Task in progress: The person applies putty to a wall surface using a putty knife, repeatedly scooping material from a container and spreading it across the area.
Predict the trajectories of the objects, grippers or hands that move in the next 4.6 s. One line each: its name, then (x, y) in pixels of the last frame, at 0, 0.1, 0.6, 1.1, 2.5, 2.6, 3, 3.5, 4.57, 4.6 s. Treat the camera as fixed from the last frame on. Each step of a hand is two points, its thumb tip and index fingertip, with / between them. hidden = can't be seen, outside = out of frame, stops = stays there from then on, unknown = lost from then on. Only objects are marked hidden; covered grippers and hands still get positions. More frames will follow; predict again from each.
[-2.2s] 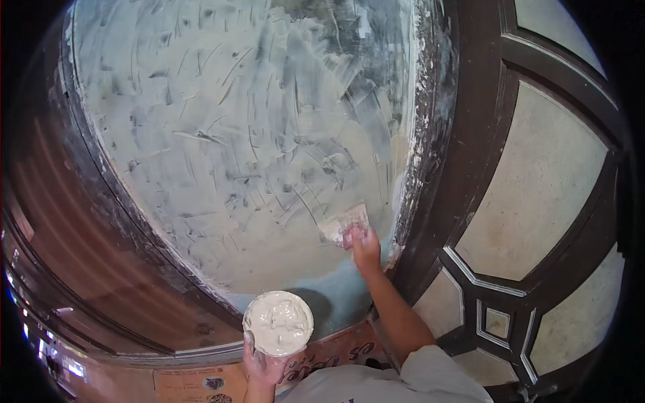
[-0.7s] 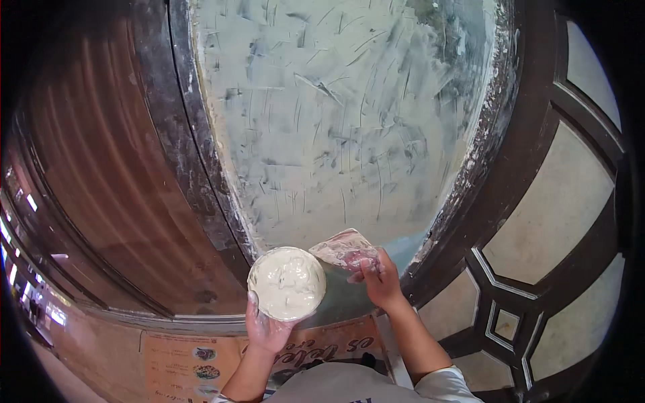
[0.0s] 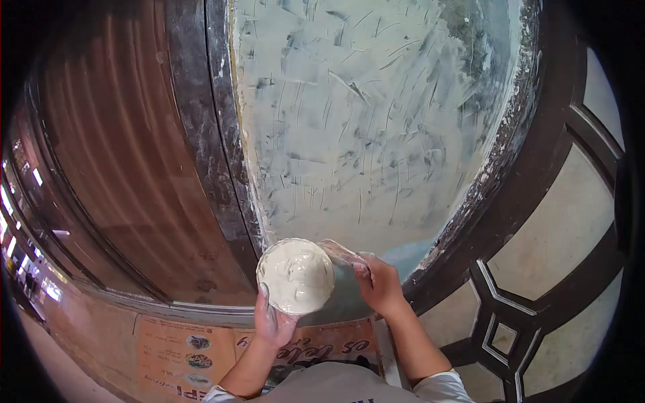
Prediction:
round white putty container: (295, 277) (297, 277) (291, 278) (290, 268) (272, 264) (274, 266) (281, 271) (281, 270) (269, 268) (270, 268)
pink putty scraper: (343, 254) (341, 253) (365, 248) (327, 230) (335, 259) (332, 266) (309, 255) (314, 262) (327, 217) (326, 227)
left hand: (259, 282)/(284, 263) (261, 282)/(286, 264) (250, 283)/(276, 265) (250, 278)/(278, 260) (238, 274)/(267, 254) (244, 274)/(268, 256) (251, 275)/(281, 258) (244, 276)/(282, 254) (225, 276)/(257, 253) (226, 276)/(258, 254)
right hand: (358, 265)/(359, 259) (356, 264)/(356, 258) (375, 250)/(377, 246) (336, 220)/(339, 211) (320, 242)/(328, 234) (317, 248)/(324, 245) (294, 241)/(298, 235) (300, 244)/(303, 233) (356, 224)/(339, 219) (352, 222)/(338, 214)

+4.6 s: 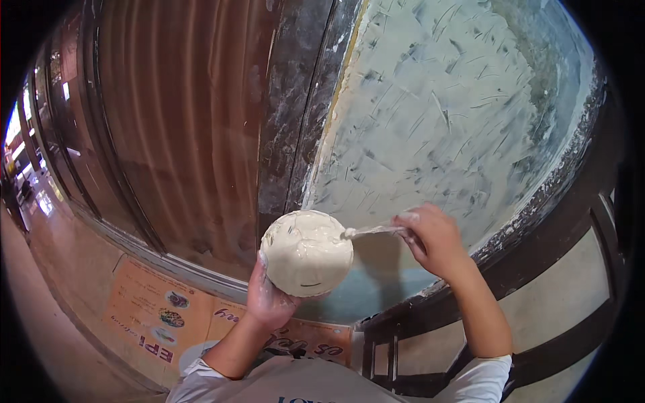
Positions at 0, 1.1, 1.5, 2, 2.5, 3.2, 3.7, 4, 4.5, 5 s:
round white putty container: (306, 254) (320, 265) (315, 261) (318, 252) (356, 265) (370, 265) (379, 265) (371, 267) (356, 269) (347, 273)
pink putty scraper: (379, 231) (382, 227) (367, 248) (395, 225) (524, 127) (532, 95) (519, 102) (505, 97) (484, 91) (485, 71)
left hand: (259, 249)/(296, 236) (275, 260)/(305, 249) (271, 257)/(303, 246) (270, 248)/(309, 232) (316, 261)/(345, 245) unknown
right hand: (403, 233)/(395, 222) (383, 211)/(387, 193) (369, 225)/(371, 209) (394, 222)/(411, 197) (527, 116)/(538, 115) (537, 86)/(548, 87) (527, 93)/(539, 93) (510, 89)/(522, 86) (495, 73)/(512, 67) (493, 59)/(509, 60)

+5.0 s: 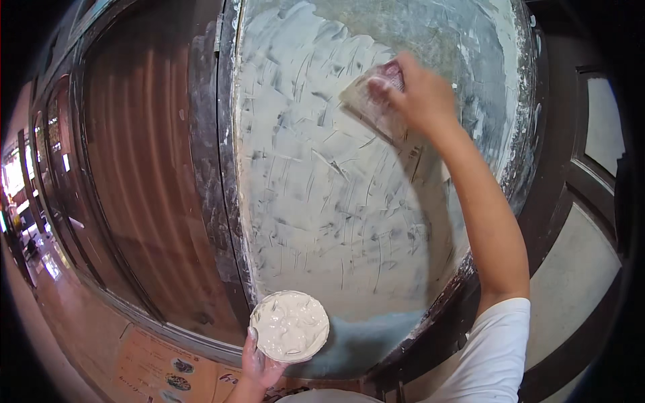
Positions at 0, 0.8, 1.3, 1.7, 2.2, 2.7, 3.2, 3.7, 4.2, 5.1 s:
round white putty container: (289, 326) (278, 332) (266, 333) (260, 332) (247, 333) (250, 330) (253, 327) (263, 332) (289, 331) (296, 327)
pink putty scraper: (373, 102) (334, 98) (313, 93) (306, 73) (286, 74) (298, 108) (316, 292) (301, 305) (324, 303) (346, 311)
left hand: (251, 326)/(279, 310) (237, 333)/(267, 316) (227, 335)/(257, 317) (221, 333)/(251, 317) (210, 333)/(240, 318) unknown
right hand: (374, 85)/(399, 75) (336, 76)/(360, 62) (317, 70)/(339, 54) (304, 65)/(326, 51) (287, 64)/(308, 50) (301, 85)/(324, 72) (317, 275)/(326, 271) (295, 295)/(311, 282) (316, 291)/(330, 276) (351, 315)/(360, 306)

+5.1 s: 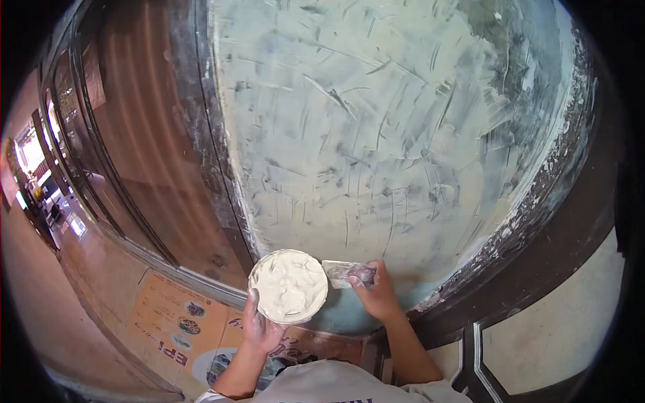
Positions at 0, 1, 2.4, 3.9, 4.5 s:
round white putty container: (288, 286) (302, 307) (300, 317) (279, 276) (255, 272)
pink putty scraper: (348, 273) (365, 256) (361, 249) (351, 269) (293, 241)
left hand: (251, 288)/(279, 272) (266, 311)/(290, 296) (262, 322)/(288, 304) (240, 283)/(267, 264) (218, 278)/(244, 262)
right hand: (352, 278)/(365, 270) (374, 264)/(379, 252) (379, 254)/(376, 241) (374, 261)/(369, 251) (313, 250)/(309, 232)

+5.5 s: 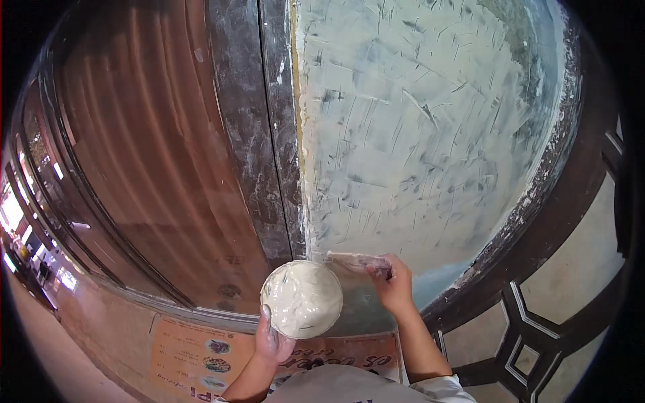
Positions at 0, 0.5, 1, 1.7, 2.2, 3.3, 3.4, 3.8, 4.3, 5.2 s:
round white putty container: (301, 299) hidden hidden (293, 306) (300, 307) (334, 291) (340, 285) (353, 288) (370, 290) (364, 278)
pink putty scraper: (359, 264) (358, 232) (370, 221) (355, 229) (428, 205) (394, 255) (386, 267) (409, 266) (429, 252) (419, 261)
right hand: (369, 269)/(374, 262) (371, 235)/(378, 231) (379, 227)/(384, 225) (375, 233)/(383, 222) (425, 218)/(429, 212) (408, 266)/(407, 256) (402, 278)/(399, 265) (422, 281)/(418, 265) (444, 244)/(437, 240) (430, 252)/(420, 243)

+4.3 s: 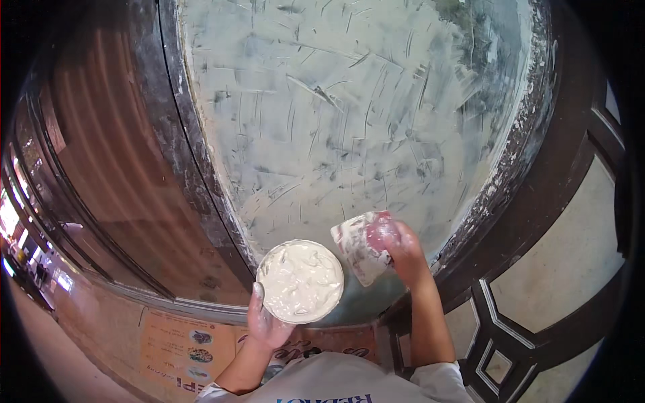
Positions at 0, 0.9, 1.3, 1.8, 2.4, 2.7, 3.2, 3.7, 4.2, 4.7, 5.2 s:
round white putty container: (299, 281) (291, 269) (290, 267) (289, 266) (292, 268) (293, 266) (296, 270) (299, 273) (297, 270) (322, 274) (328, 280)
pink putty scraper: (366, 245) (344, 254) (318, 251) (311, 250) (304, 247) (307, 242) (314, 248) (310, 242) (358, 255) (426, 205) (455, 184)
right hand: (382, 236)/(377, 232) (355, 245)/(347, 235) (319, 244)/(319, 226) (313, 249)/(305, 232) (314, 240)/(307, 223) (313, 238)/(311, 221) (319, 245)/(317, 229) (320, 234)/(317, 214) (371, 260)/(375, 253) (434, 206)/(439, 202) (455, 189)/(460, 185)

